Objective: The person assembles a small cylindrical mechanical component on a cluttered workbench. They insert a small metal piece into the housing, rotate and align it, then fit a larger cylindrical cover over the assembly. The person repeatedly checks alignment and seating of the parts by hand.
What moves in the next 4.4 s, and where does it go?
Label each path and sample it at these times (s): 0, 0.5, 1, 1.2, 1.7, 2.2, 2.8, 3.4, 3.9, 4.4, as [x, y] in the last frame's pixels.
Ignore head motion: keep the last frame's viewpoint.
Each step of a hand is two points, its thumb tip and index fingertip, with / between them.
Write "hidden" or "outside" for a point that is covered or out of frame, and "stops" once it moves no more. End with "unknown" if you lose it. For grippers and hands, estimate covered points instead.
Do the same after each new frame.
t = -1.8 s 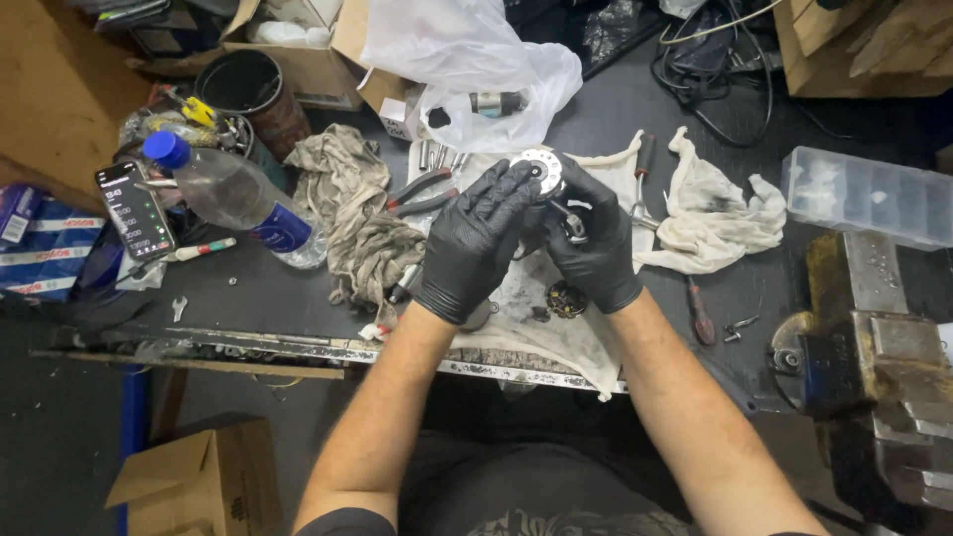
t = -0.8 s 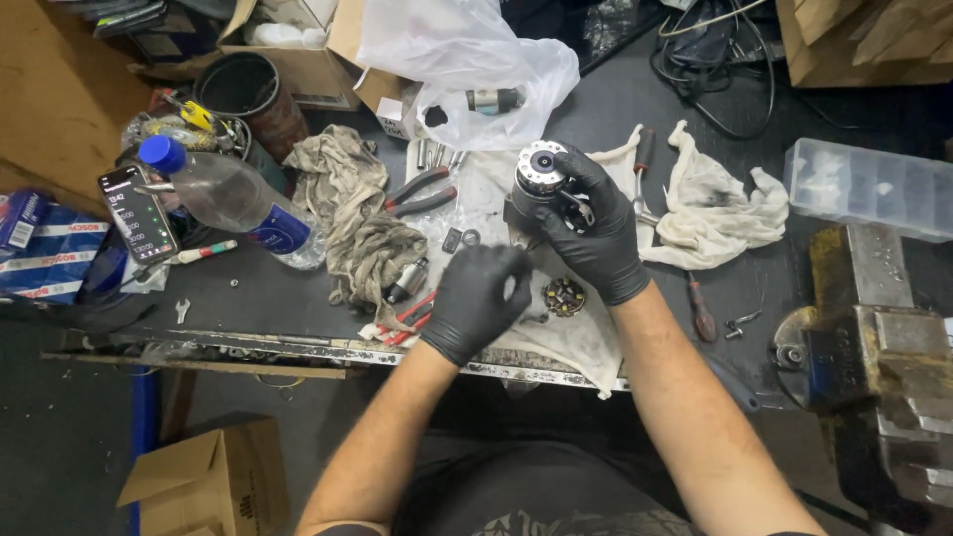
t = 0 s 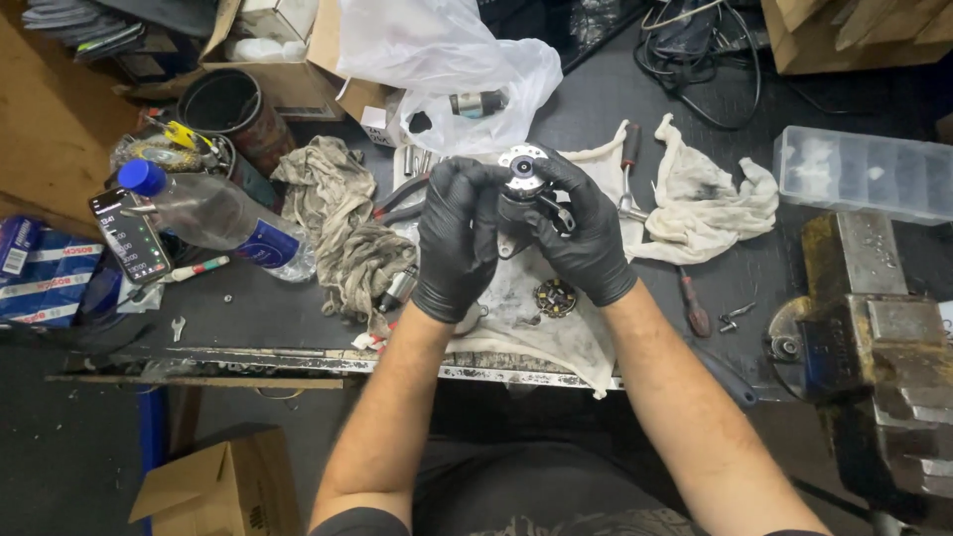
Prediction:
cylindrical starter motor with perforated silver end plate: [524, 194] [521, 203] [519, 208] [519, 207] [514, 208] [510, 203] [501, 194] [497, 185] stops
left hand: [494, 184]/[510, 174] [522, 156]/[534, 151] [510, 151]/[525, 147] [511, 151]/[528, 148] [503, 152]/[520, 148] [497, 152]/[513, 138] [506, 202]/[494, 201] [509, 207]/[503, 202] [505, 198]/[491, 205] [503, 205]/[500, 201]
right hand: [521, 207]/[540, 157] [527, 207]/[529, 195] [513, 215]/[521, 197] [516, 210]/[518, 200] [518, 207]/[518, 200] [513, 208]/[517, 204] [521, 202]/[528, 201] [513, 205]/[518, 205] [516, 203]/[522, 203] [519, 202]/[523, 181]

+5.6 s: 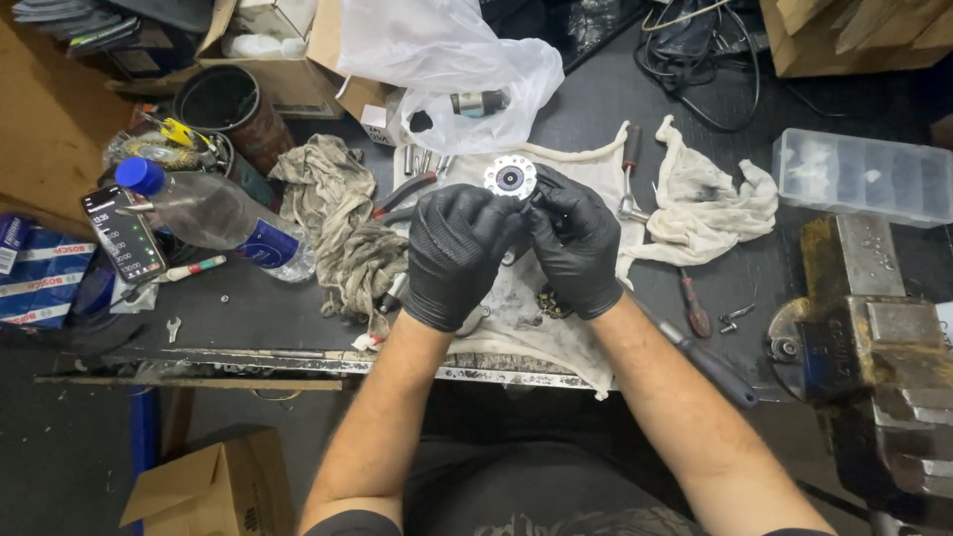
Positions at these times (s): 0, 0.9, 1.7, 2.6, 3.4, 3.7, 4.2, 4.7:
round grey metal end cover: [471, 320] hidden hidden hidden hidden hidden [461, 307] [476, 204]
left hand: [519, 207]/[510, 205] [520, 216]/[515, 215] [508, 213]/[506, 221] [505, 212]/[502, 219] [506, 210]/[506, 214] [503, 218]/[497, 221] [472, 334]/[463, 277] [487, 210]/[478, 139]
right hand: [528, 203]/[536, 192] [515, 211]/[530, 189] [511, 214]/[532, 203] [527, 212]/[529, 194] [505, 214]/[515, 185] [505, 217]/[504, 196] stops

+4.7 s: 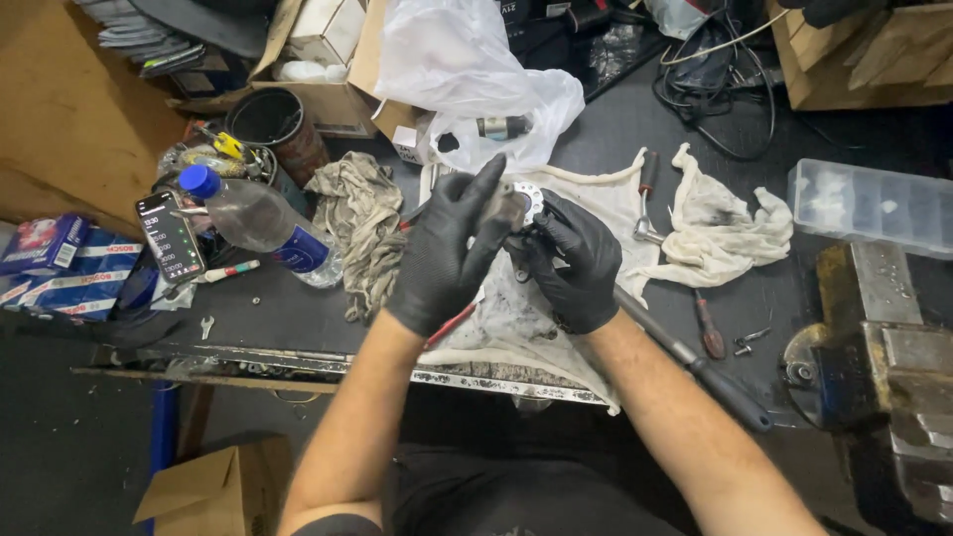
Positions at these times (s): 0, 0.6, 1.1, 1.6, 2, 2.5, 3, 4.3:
cylindrical starter motor with perforated silver end plate: [526, 220] [538, 235] [538, 237] [538, 238] [536, 240] [534, 242] [531, 242] [539, 238]
round grey metal end cover: [499, 211] [527, 198] stops
left hand: [508, 220]/[501, 155] [536, 205]/[533, 148] [531, 213]/[528, 156] [537, 211]/[532, 158] [536, 210]/[529, 156] [535, 217]/[530, 154] [531, 216]/[530, 155] [537, 233]/[526, 152]
right hand: [520, 234]/[526, 211] [522, 236]/[538, 217] [537, 239]/[550, 231] [526, 235]/[550, 223] [532, 237]/[548, 224] [536, 235]/[546, 221] [524, 242]/[534, 228] [533, 237]/[547, 212]

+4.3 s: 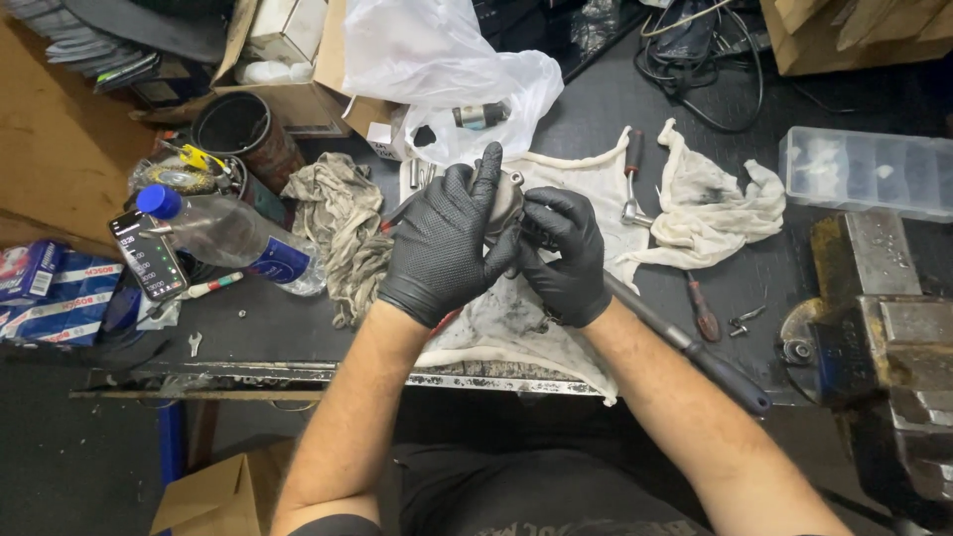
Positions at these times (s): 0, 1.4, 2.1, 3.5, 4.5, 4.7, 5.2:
left hand: [516, 228]/[499, 145] [503, 232]/[511, 148] [522, 229]/[527, 152] [516, 198]/[518, 165] [528, 200]/[500, 175] [533, 193]/[505, 169] [520, 231]/[495, 164]
right hand: [512, 233]/[525, 207] [512, 231]/[517, 222] [521, 223]/[536, 199] [511, 236]/[521, 208] [496, 237]/[527, 197] [494, 231]/[541, 186] [493, 227]/[527, 199]

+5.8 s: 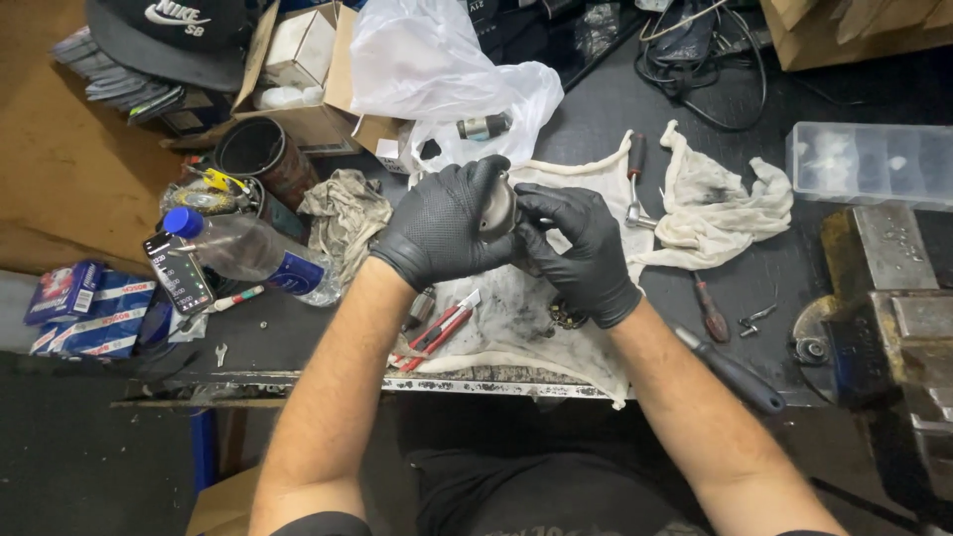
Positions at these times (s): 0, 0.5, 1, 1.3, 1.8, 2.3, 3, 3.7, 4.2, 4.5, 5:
cylindrical starter motor with perforated silver end plate: [524, 234] [525, 228] [527, 231] [528, 220] [522, 227] [513, 231] [502, 219] [501, 214] [499, 216] [508, 208] [506, 204]
round grey metal end cover: [493, 207] [503, 203] [502, 199] [498, 205] [494, 206] [484, 205] [459, 189] [464, 192] [441, 277] [474, 285] [460, 293]
left hand: [524, 248]/[504, 167] [528, 245]/[509, 166] [527, 238]/[508, 162] [524, 240]/[526, 159] [520, 226]/[523, 157] [511, 224]/[507, 157] [505, 198]/[483, 142] [503, 196]/[481, 141] [400, 250]/[453, 225] [447, 279]/[469, 254] [439, 272]/[473, 247]
right hand: [517, 218]/[519, 197] [533, 213]/[539, 208] [519, 217]/[534, 213] [515, 228]/[521, 172] [505, 249]/[512, 188] [496, 247]/[504, 199] [510, 234]/[508, 192] [493, 219]/[503, 202] [493, 221]/[501, 211] [512, 207]/[522, 189] [508, 206]/[527, 185]

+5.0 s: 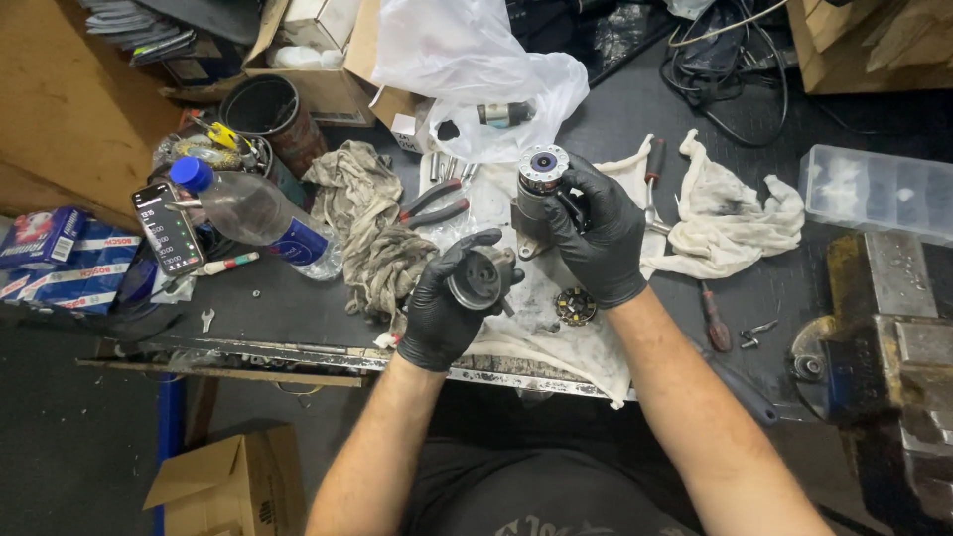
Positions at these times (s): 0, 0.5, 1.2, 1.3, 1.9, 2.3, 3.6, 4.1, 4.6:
cylindrical starter motor with perforated silver end plate: [541, 192] [540, 193] [536, 193] [536, 194] [534, 197] [535, 197] [532, 207] [530, 215] [541, 214]
round grey metal end cover: [476, 278] [467, 281] [480, 268] [482, 266] [477, 255] [472, 264] [498, 302] hidden hidden
left hand: [459, 255]/[493, 234] [454, 253]/[485, 240] [455, 242]/[498, 234] [467, 242]/[498, 241] [452, 229]/[490, 224] [457, 233]/[492, 233] [504, 286]/[502, 277] [517, 269]/[502, 235] [543, 258]/[526, 234]
right hand: [543, 194]/[565, 174] [544, 195]/[564, 172] [544, 194]/[562, 176] [544, 195]/[562, 177] [537, 199]/[563, 174] [537, 196]/[563, 175] [510, 222]/[541, 168] [535, 221]/[527, 201] [523, 241]/[532, 204]

